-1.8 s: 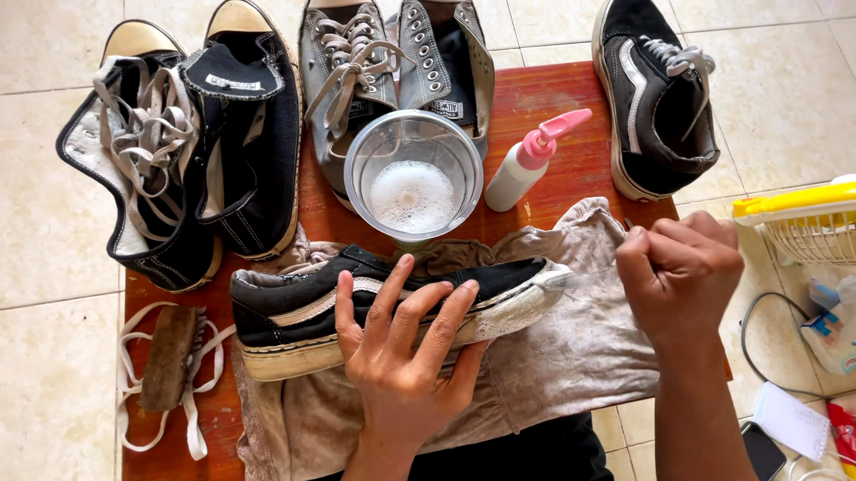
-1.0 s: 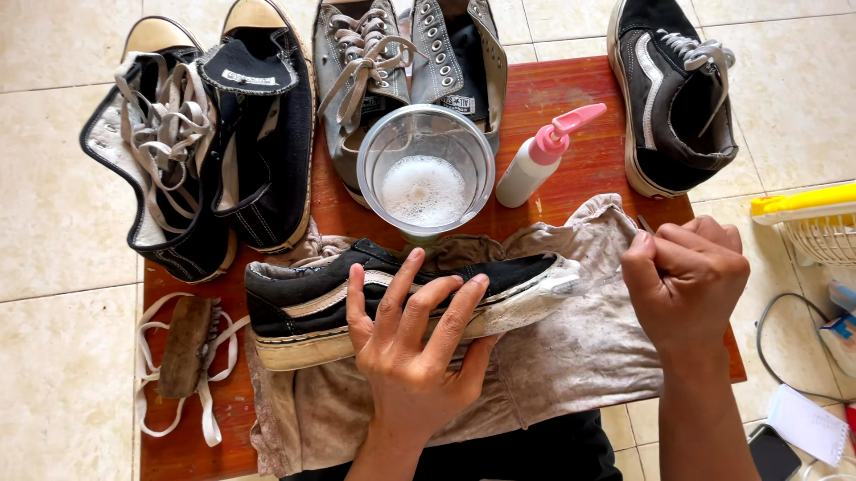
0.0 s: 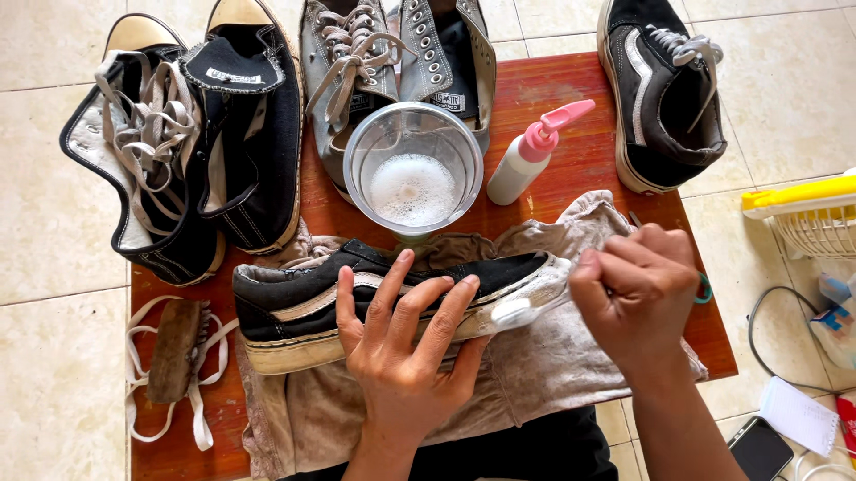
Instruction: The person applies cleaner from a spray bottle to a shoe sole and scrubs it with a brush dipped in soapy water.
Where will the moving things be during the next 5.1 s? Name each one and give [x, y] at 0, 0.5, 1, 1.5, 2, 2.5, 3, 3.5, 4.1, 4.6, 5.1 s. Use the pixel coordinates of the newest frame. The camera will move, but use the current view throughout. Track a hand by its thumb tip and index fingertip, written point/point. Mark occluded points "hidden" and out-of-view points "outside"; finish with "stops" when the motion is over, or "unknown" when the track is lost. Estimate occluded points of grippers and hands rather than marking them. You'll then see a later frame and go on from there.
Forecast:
clear toothbrush: [570, 295] [573, 299] [570, 325] [551, 344] [601, 318] [541, 350] [579, 325] [607, 311] [546, 347] [604, 311] [599, 312]
right hand: [599, 252]/[610, 300] [603, 259]/[608, 305] [582, 330]/[572, 356] [567, 363]/[547, 329] [601, 339]/[600, 300] [565, 378]/[535, 336] [603, 359]/[581, 314] [618, 339]/[603, 297] [564, 373]/[537, 332] [616, 340]/[601, 299] [608, 347]/[595, 296]

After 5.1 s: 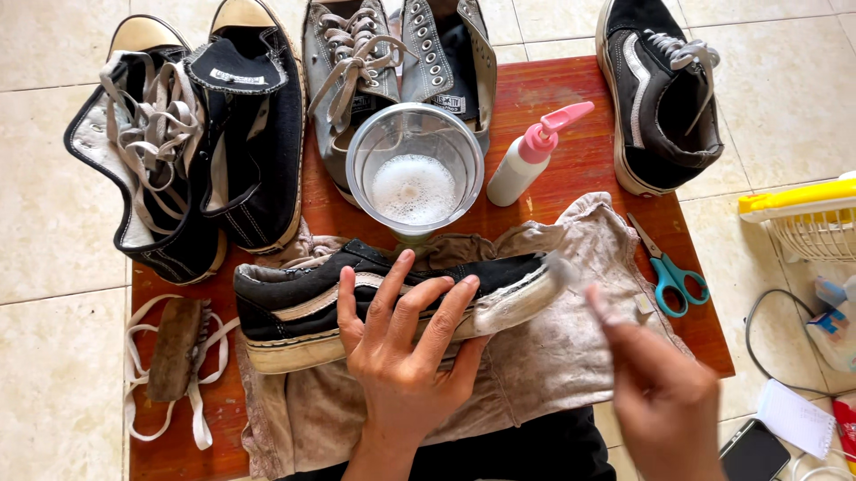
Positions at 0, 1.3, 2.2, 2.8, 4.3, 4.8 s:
clear toothbrush: [602, 313] [574, 342] [578, 329] [593, 322] [593, 324] [587, 329]
right hand: [610, 348]/[597, 297] [570, 363]/[572, 325] [573, 357]/[577, 317] [592, 349]/[599, 313] [587, 352]/[600, 319] [581, 354]/[586, 316]

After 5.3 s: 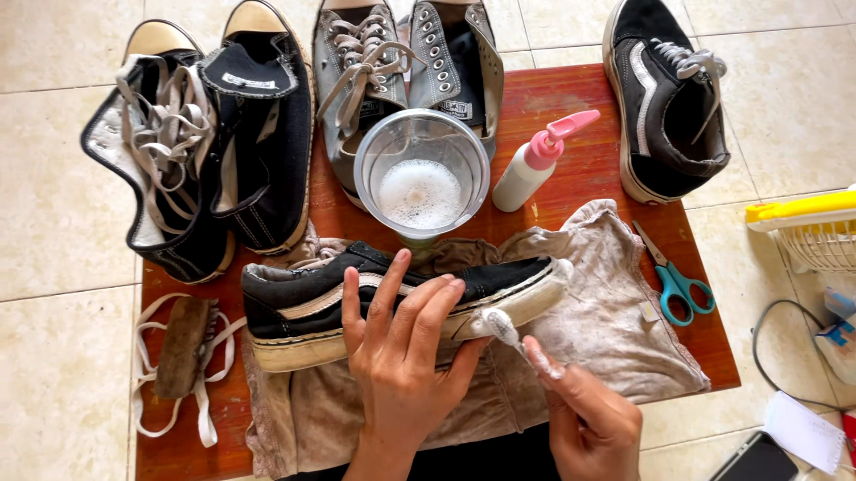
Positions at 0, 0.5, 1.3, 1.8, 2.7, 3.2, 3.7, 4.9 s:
clear toothbrush: [538, 359] [588, 340] [583, 336] [559, 341] [507, 368] [574, 334] [632, 287] [554, 307]
left hand: [484, 327]/[461, 287] [445, 323]/[448, 293] stops
right hand: [540, 376]/[531, 345] [581, 361]/[587, 331] [585, 360]/[585, 329] [560, 364]/[562, 330] [520, 382]/[498, 351] [575, 350]/[574, 323] [649, 276]/[655, 300] [543, 270]/[603, 310]

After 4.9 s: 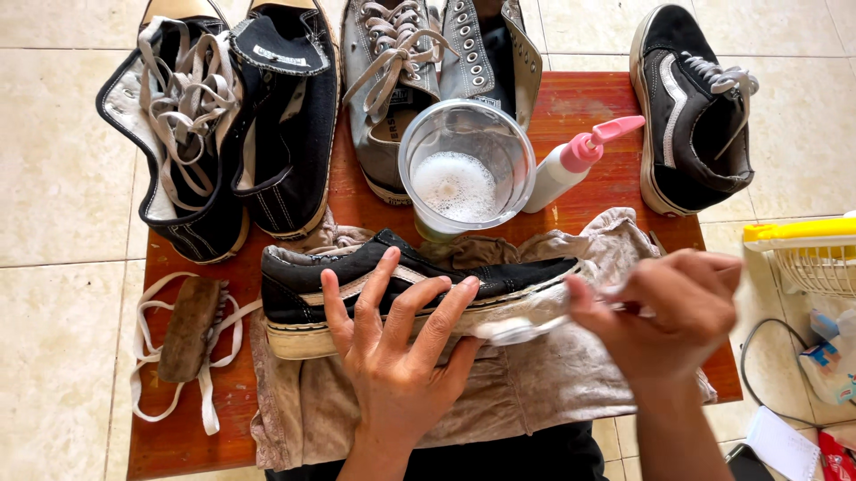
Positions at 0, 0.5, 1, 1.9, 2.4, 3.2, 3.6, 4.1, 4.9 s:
clear toothbrush: [575, 311] [619, 290] [629, 286] [636, 286] [647, 282] [580, 308] [561, 314] [576, 310] [584, 284]
right hand: [568, 273]/[624, 316] [621, 252]/[656, 292] [641, 247]/[672, 293] [652, 251]/[676, 293] [662, 248]/[690, 293] [589, 256]/[619, 302] [569, 258]/[611, 311] [587, 260]/[614, 304] [595, 244]/[635, 295]

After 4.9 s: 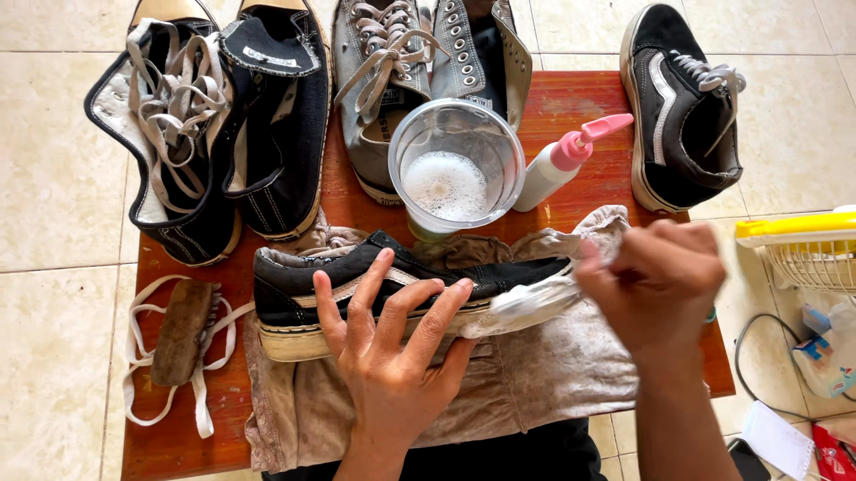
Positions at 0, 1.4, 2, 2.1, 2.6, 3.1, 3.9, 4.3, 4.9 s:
clear toothbrush: [575, 282] [579, 282] [578, 300] [625, 282] [633, 279] [638, 277] [610, 277] [594, 282] [557, 139]
left hand: [461, 317]/[468, 287] [463, 316]/[469, 288] [468, 314]/[469, 284] [467, 314]/[471, 284] [463, 313]/[469, 283] [467, 314]/[470, 281] [419, 308]/[427, 272] [419, 308]/[429, 274] [416, 315]/[431, 281]
right hand: [585, 243]/[624, 292] [600, 248]/[629, 295] [604, 252]/[626, 307] [657, 237]/[678, 295] [660, 242]/[683, 294] [671, 239]/[690, 297] [654, 233]/[676, 292] [625, 237]/[654, 296] [567, 165]/[584, 144]

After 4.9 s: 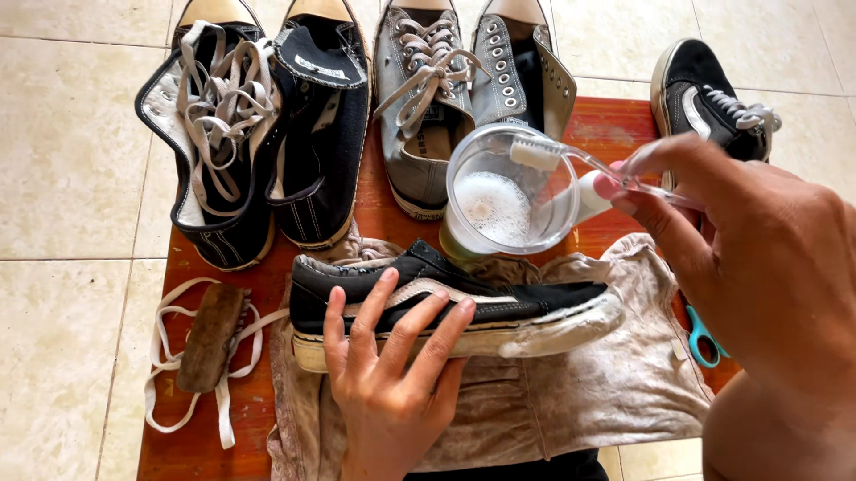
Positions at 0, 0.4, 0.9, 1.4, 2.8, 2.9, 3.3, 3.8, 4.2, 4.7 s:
clear toothbrush: [609, 171] [533, 186] [522, 202] [668, 253] [595, 322] [541, 325] [618, 312] [591, 301] [634, 293] [613, 310]
left hand: [455, 337]/[472, 304] [445, 333]/[470, 302] [444, 335]/[468, 304] [446, 330]/[468, 299] [445, 329]/[464, 289] stops
right hand: [618, 198]/[635, 178] [553, 186]/[570, 222] [548, 184]/[576, 222] [694, 256]/[671, 253] [573, 314]/[644, 331] [506, 311]/[598, 343] [587, 301]/[667, 319] [563, 295]/[622, 297] [612, 290]/[665, 298] [586, 304]/[660, 318]

